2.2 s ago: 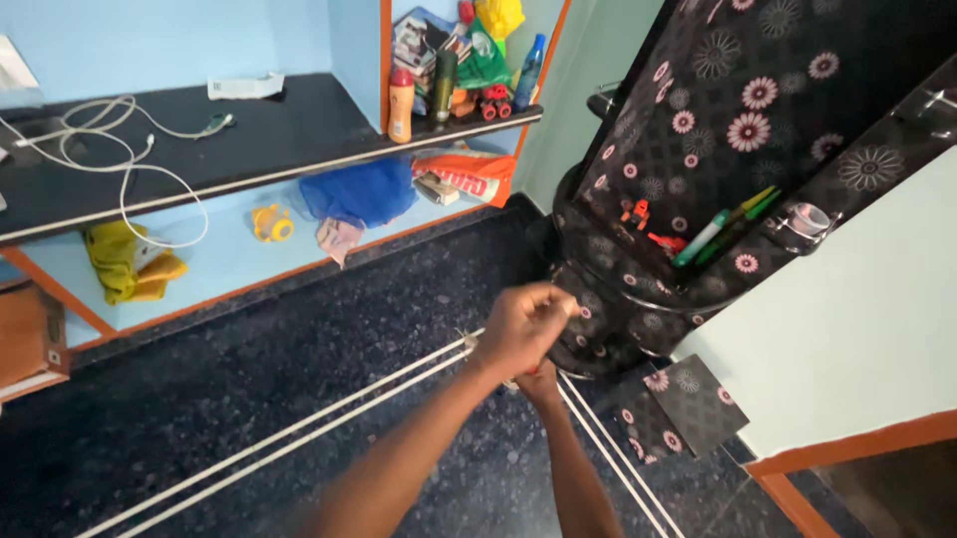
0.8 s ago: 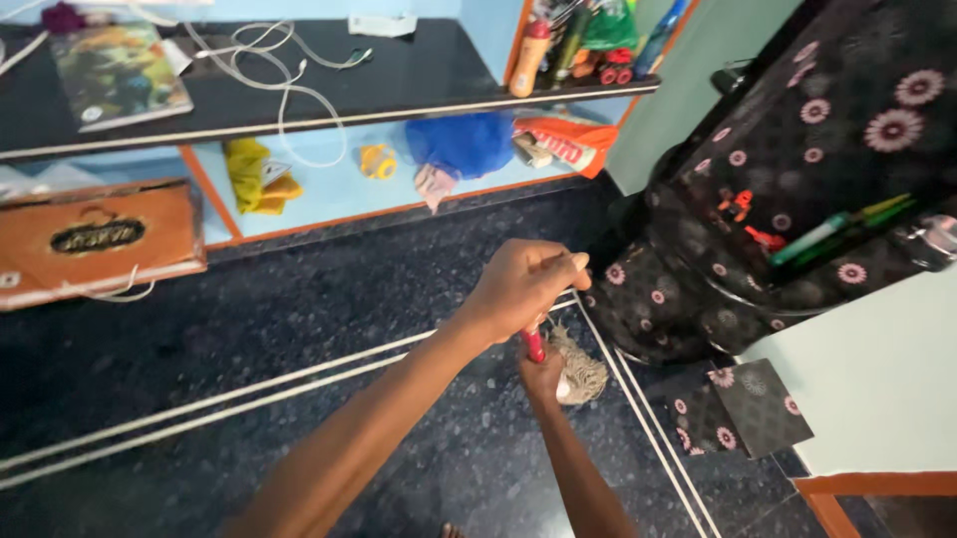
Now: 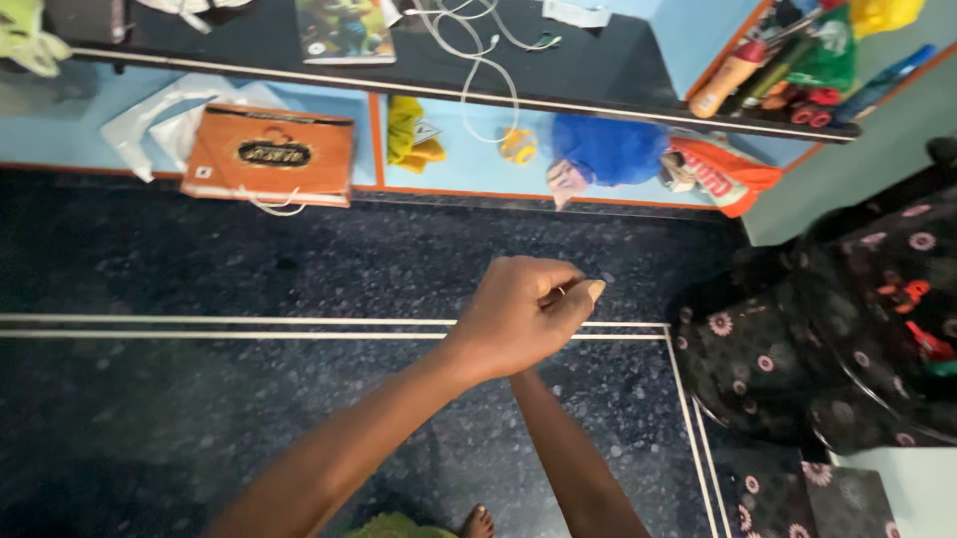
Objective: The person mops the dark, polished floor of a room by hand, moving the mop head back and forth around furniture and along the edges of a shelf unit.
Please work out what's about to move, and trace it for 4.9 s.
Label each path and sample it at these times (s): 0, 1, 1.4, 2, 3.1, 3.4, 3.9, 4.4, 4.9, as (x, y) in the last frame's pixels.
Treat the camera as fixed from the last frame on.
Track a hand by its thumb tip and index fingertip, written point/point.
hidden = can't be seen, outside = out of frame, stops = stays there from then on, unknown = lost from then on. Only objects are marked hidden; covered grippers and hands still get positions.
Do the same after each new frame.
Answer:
string mop with red handle: hidden (407, 292) (489, 310) (465, 320) (57, 471) outside outside outside outside
left hand: (595, 290)/(566, 312) (508, 84)/(495, 120) (596, 120)/(577, 155) (501, 163)/(484, 197) outside outside outside outside outside
right hand: (541, 302)/(525, 300) (373, 293)/(378, 260) (461, 299)/(473, 308) (450, 299)/(474, 313) (95, 372)/(88, 336) (33, 392)/(24, 351) outside outside outside

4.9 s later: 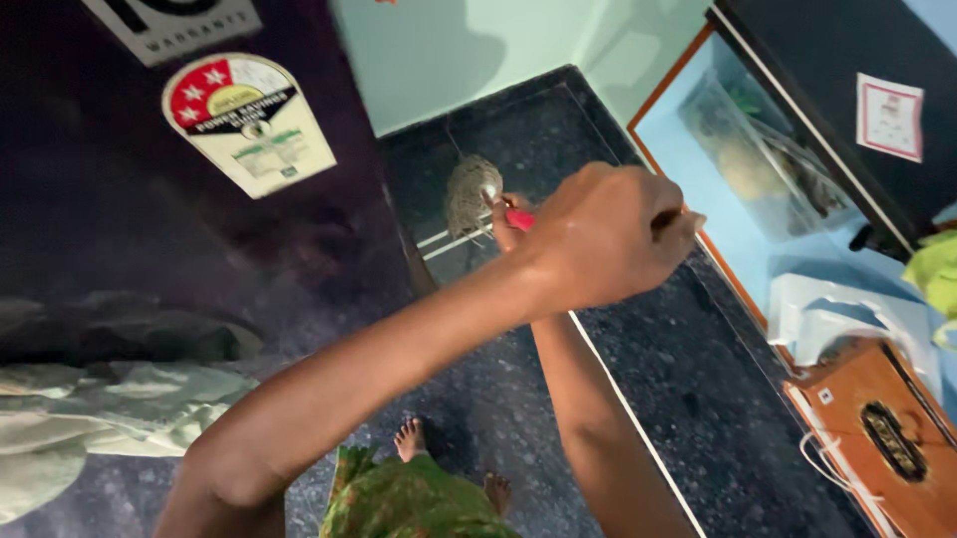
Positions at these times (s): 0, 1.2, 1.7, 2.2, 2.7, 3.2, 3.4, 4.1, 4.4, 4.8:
string mop with red handle: (517, 218) (432, 259) (590, 207) (606, 322) (654, 393) (734, 503) (756, 494) outside outside outside
left hand: (689, 222)/(656, 241) (729, 108)/(698, 112) unknown
right hand: (496, 205)/(499, 203) (451, 241)/(456, 229) (499, 278)/(505, 250) (565, 308)/(573, 322) (612, 357)/(633, 380) (687, 430)/(700, 456) (720, 469)/(730, 493) outside outside outside

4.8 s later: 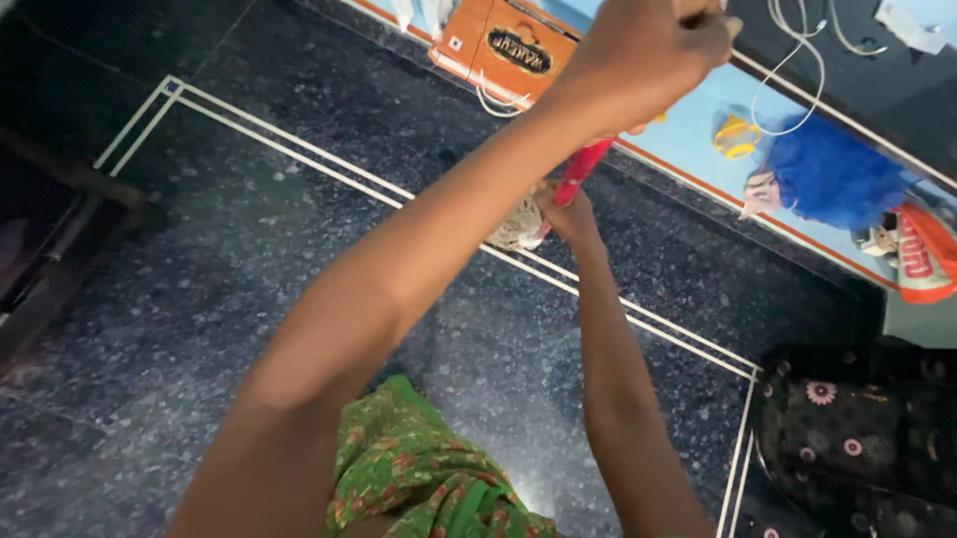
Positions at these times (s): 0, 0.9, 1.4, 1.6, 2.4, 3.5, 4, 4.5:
string mop with red handle: (565, 194) (334, 156) (358, 143) (418, 132) (614, 136) (621, 193) (633, 218) (647, 243)
left hand: (738, 24)/(699, 50) (412, 129)/(403, 145) outside/(332, 21) outside/(414, 17) (642, 107)/(655, 111) (646, 161)/(656, 163) (737, 245)/(732, 249) (740, 246)/(750, 246)
right hand: (537, 197)/(541, 198) (384, 224)/(391, 214) (353, 173)/(361, 165) (412, 158)/(415, 150) (558, 183)/(571, 170) (570, 175)/(549, 166) (573, 224)/(550, 208) (533, 231)/(538, 209)

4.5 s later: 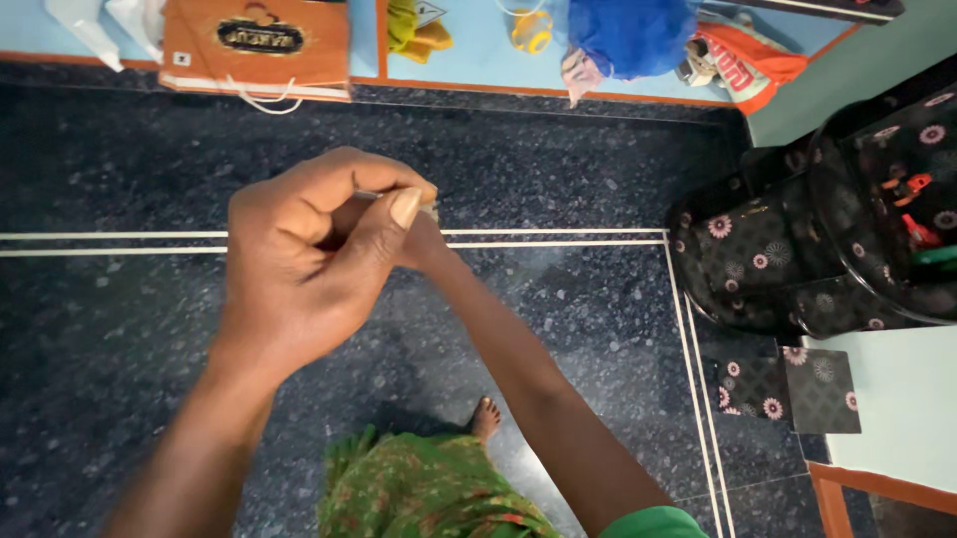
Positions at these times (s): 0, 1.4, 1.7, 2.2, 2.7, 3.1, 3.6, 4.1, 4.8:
string mop with red handle: (429, 206) (612, 171) (606, 162) (624, 114) (668, 71) (672, 97) (722, 67) (703, 85) (716, 206)
left hand: (412, 194)/(425, 189) (748, 172)/(741, 171) (710, 179)/(713, 177) (684, 118)/(693, 117) (720, 50)/(731, 51) (719, 62)/(729, 61) (807, 45)/(810, 45) (899, 19)/(895, 22) (941, 117)/(927, 133)
right hand: (351, 234)/(351, 208) (634, 181)/(631, 174) (584, 172)/(586, 164) (614, 126)/(611, 125) (621, 120)/(623, 121) (632, 125)/(639, 120) (675, 123)/(685, 117) (674, 139)/(688, 130) (666, 206)/(675, 203)

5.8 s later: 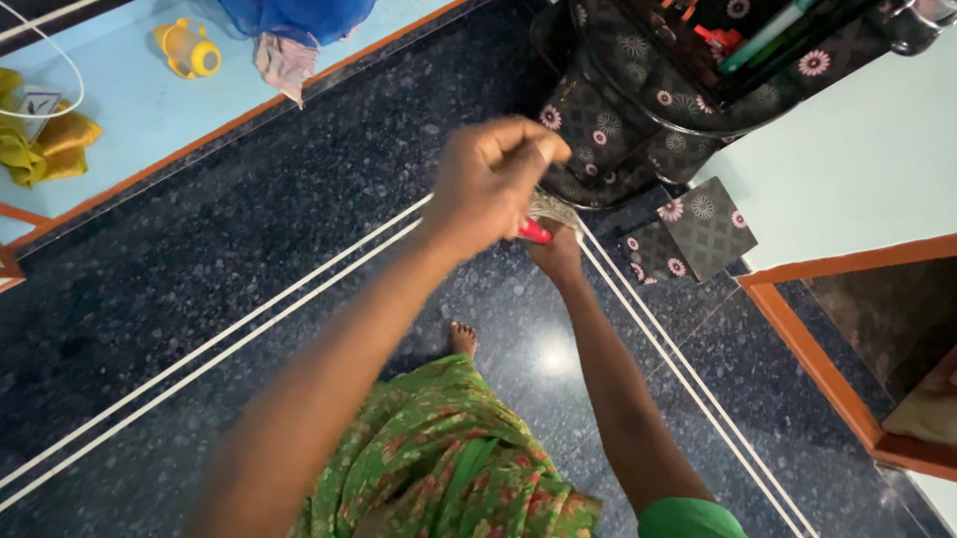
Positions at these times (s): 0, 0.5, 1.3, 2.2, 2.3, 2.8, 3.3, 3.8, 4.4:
string mop with red handle: (537, 233) (576, 239) (593, 234) (589, 168) (588, 176) (578, 217) (569, 257) (545, 262) (503, 235)
left hand: (548, 149)/(563, 159) (563, 225)/(576, 225) (575, 257)/(585, 258) (708, 165)/(670, 192) (712, 143)/(681, 172) (612, 206)/(580, 222) (581, 302)/(560, 326) (529, 272)/(537, 288) (536, 282)/(535, 289)
right hand: (525, 234)/(532, 234) (563, 245)/(571, 243) (582, 244)/(590, 244) (661, 196)/(642, 210) (615, 180)/(604, 191) (548, 223)/(548, 211) (516, 278)/(515, 279) (494, 278)/(505, 280) (477, 222)/(495, 245)

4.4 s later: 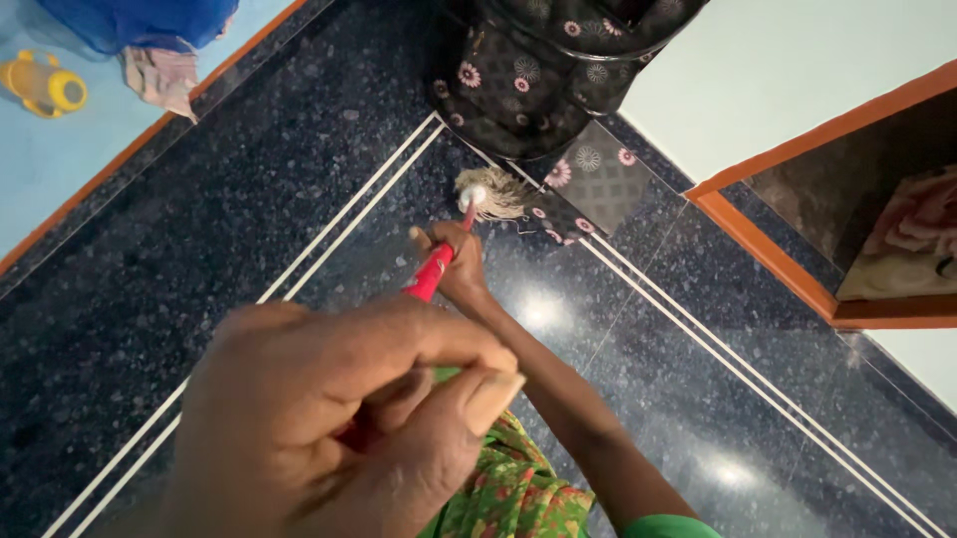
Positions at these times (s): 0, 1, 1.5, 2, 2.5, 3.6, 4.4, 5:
string mop with red handle: (441, 257) (529, 151) (481, 205) (521, 153) (534, 68) (466, 179) (438, 252) (312, 196)
left hand: (485, 384)/(487, 374) (668, 166)/(654, 160) (731, 78)/(710, 102) (765, 2)/(731, 46) outside outside (502, 376)/(494, 349) (401, 254)/(402, 235)
right hand: (413, 232)/(440, 251) (449, 223)/(456, 232) (469, 218)/(473, 223) (487, 207)/(488, 211) (479, 191)/(478, 191) (448, 212)/(449, 205) (403, 254)/(425, 258) (317, 259)/(347, 257)

